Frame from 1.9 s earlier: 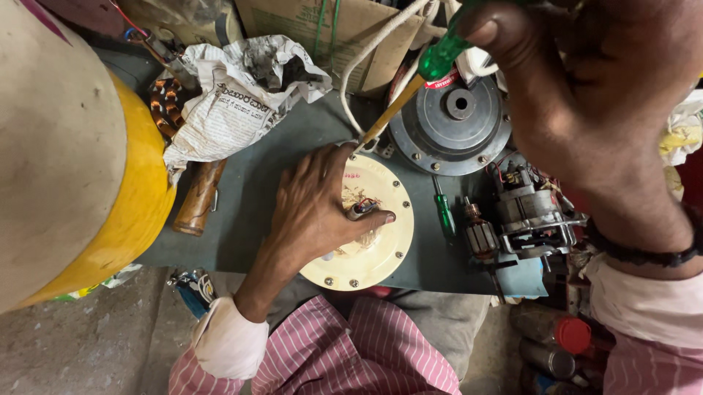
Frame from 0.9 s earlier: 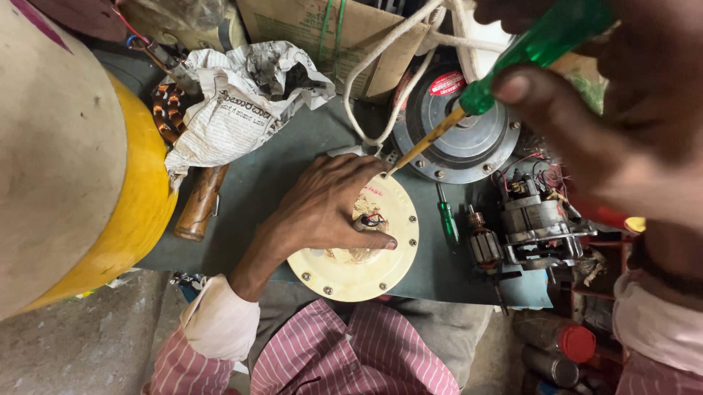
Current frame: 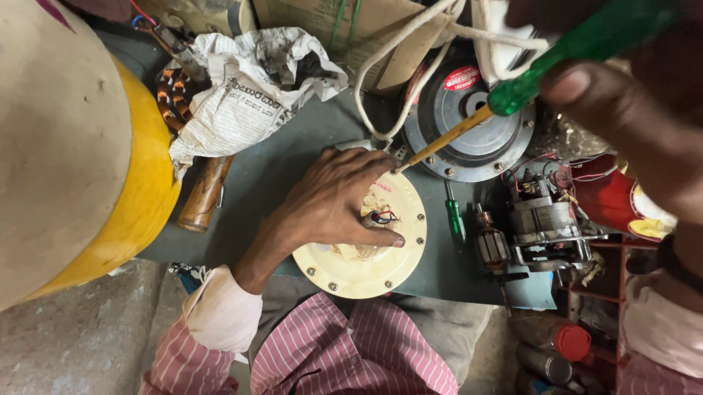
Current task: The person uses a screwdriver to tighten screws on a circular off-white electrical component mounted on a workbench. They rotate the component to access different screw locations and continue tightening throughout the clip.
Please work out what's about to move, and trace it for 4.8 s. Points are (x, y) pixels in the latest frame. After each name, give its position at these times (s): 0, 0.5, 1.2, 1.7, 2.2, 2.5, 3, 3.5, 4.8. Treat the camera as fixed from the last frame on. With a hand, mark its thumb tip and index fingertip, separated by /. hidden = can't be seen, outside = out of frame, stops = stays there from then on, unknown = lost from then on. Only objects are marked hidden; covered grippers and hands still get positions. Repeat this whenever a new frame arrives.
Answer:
long screwdriver with green handle and yellow shaft: (479, 116) (485, 112) (490, 111) (473, 108) (487, 110) (497, 93) (468, 107) (470, 112) (497, 104)
right hand: (546, 87)/(529, 87) (538, 87)/(512, 80) (546, 101)/(525, 73) (510, 63)/(513, 38) (548, 62)/(550, 13) (597, 28)/(598, 33) outside/(551, 70) outside/(571, 60) outside/(567, 46)

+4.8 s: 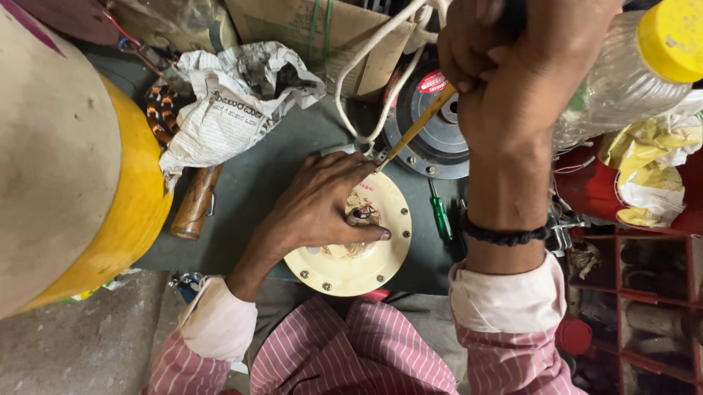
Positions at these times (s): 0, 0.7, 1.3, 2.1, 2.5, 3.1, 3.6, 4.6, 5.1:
long screwdriver with green handle and yellow shaft: (444, 97) (447, 107) (597, 300) (607, 302) (606, 302) (600, 279) (604, 283) (548, 243) (598, 283)
round off-white fan motor housing: (347, 228) (344, 232) (352, 227) (389, 240) stops
left hand: (380, 239)/(372, 162) (377, 243)/(373, 164) (393, 224)/(353, 152) (423, 255)/(399, 196) (415, 252)/(396, 197) (408, 247)/(392, 194) (407, 252)/(393, 195) stops
right hand: outside/(500, 39) outside/(497, 52) (681, 302)/(643, 313) (651, 325)/(670, 340) (644, 324)/(684, 341) (630, 300)/(669, 309) (628, 303)/(659, 311) (612, 308)/(627, 308) (657, 323)/(665, 326)

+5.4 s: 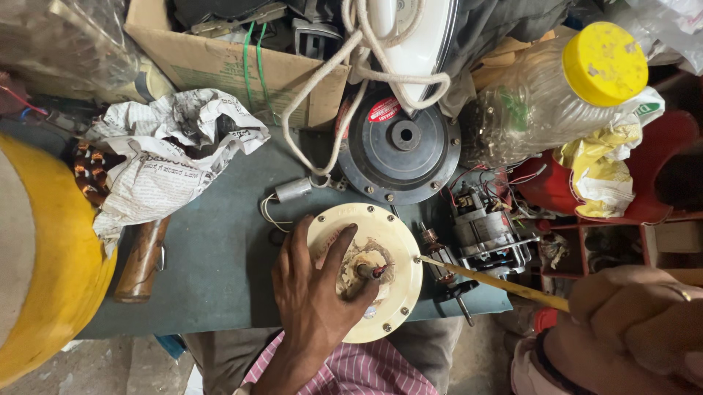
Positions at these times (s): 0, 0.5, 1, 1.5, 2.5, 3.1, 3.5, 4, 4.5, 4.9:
long screwdriver with green handle and yellow shaft: (551, 301) (543, 299) (558, 318) (536, 295) (531, 278) (534, 280) (527, 286) (524, 279) (538, 270) (521, 259)
left hand: (373, 284)/(349, 229) (373, 282)/(351, 227) (373, 280)/(351, 227) (373, 278)/(351, 226) (371, 281)/(350, 227) (372, 279)/(351, 228) (370, 276)/(346, 228) (372, 282)/(350, 231) (374, 281)/(351, 232) (376, 270)/(345, 227)
right hand: (611, 338)/(616, 337) (612, 344)/(614, 342) (619, 348)/(622, 348) (607, 313)/(608, 315) (609, 332)/(608, 334) (637, 320)/(619, 322) (626, 337)/(607, 339) (658, 315)/(629, 320) (657, 318)/(624, 322) (626, 325)/(594, 331)

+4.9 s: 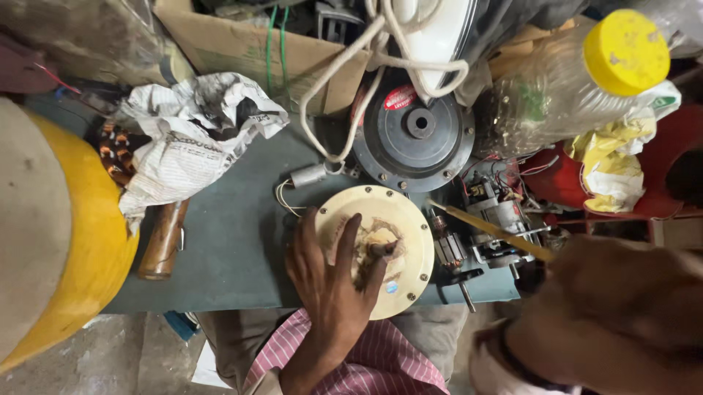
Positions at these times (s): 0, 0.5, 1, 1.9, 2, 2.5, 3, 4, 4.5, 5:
long screwdriver with green handle and yellow shaft: (535, 250) (623, 324) (613, 335) (541, 244) (540, 242) (515, 179) (515, 179) (528, 237) (522, 254) (518, 236)
round off-white fan motor housing: (365, 252) (363, 251) (358, 246) (355, 250) (354, 250) (354, 261) (355, 254) (357, 252) (356, 264) (352, 256)
left hand: (384, 260)/(355, 216) (392, 258)/(377, 182) (342, 266)/(299, 226) (411, 303)/(408, 268) (410, 302)/(406, 269) (386, 260)/(391, 237) (387, 260)/(378, 243) (389, 254)/(378, 239) (385, 262)/(386, 243) (381, 257)/(381, 238)
right hand: (644, 317)/(609, 322) outside outside/(701, 391) outside/(653, 280) outside/(650, 275) outside/(658, 152) outside/(655, 148) (588, 267)/(612, 220) (590, 266)/(658, 203) (571, 249)/(603, 203)

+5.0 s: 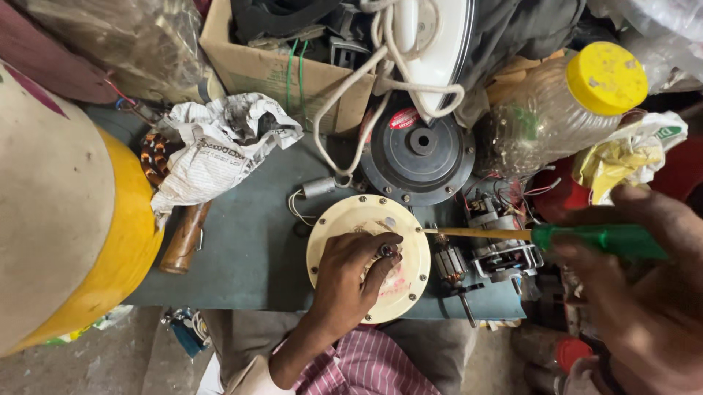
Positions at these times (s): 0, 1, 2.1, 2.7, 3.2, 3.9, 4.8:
long screwdriver with green handle and yellow shaft: (520, 234) (524, 217) (509, 209) (505, 206) (519, 204) (505, 211) (506, 232)
left hand: (395, 260)/(396, 242) (395, 261)/(394, 238) (390, 261)/(398, 243) (389, 260)/(397, 242) (392, 262)/(396, 245) (391, 264)/(397, 249) (393, 270)/(404, 256)
right hand: (568, 245)/(593, 201) (591, 230)/(615, 175) (572, 180)/(594, 162) (581, 207)/(570, 183) (682, 161)/(634, 205) (689, 212)/(637, 249) outside/(637, 252)

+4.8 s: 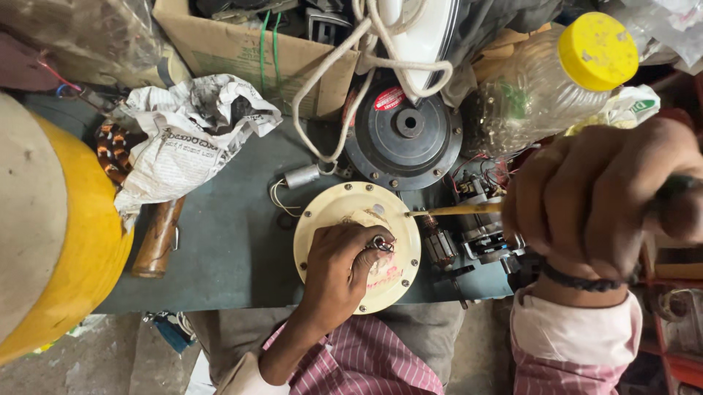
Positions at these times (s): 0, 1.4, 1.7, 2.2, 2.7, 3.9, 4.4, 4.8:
long screwdriver with green handle and yellow shaft: (492, 207) (581, 260) (528, 287) (518, 283) (496, 288) (513, 285) (523, 270) (587, 307)
left hand: (377, 253)/(388, 238) (384, 263)/(374, 249) (410, 279)/(406, 252) (412, 271)/(403, 257) (375, 254)/(347, 230) (373, 254)/(362, 194) (374, 249)/(350, 195) (327, 267)/(298, 239)
right hand: outside/(627, 220) outside/(685, 340) (702, 339)/(663, 344) outside/(653, 325) (629, 341)/(596, 335) (613, 341)/(626, 346) (674, 312)/(634, 321) (699, 332)/(665, 340)

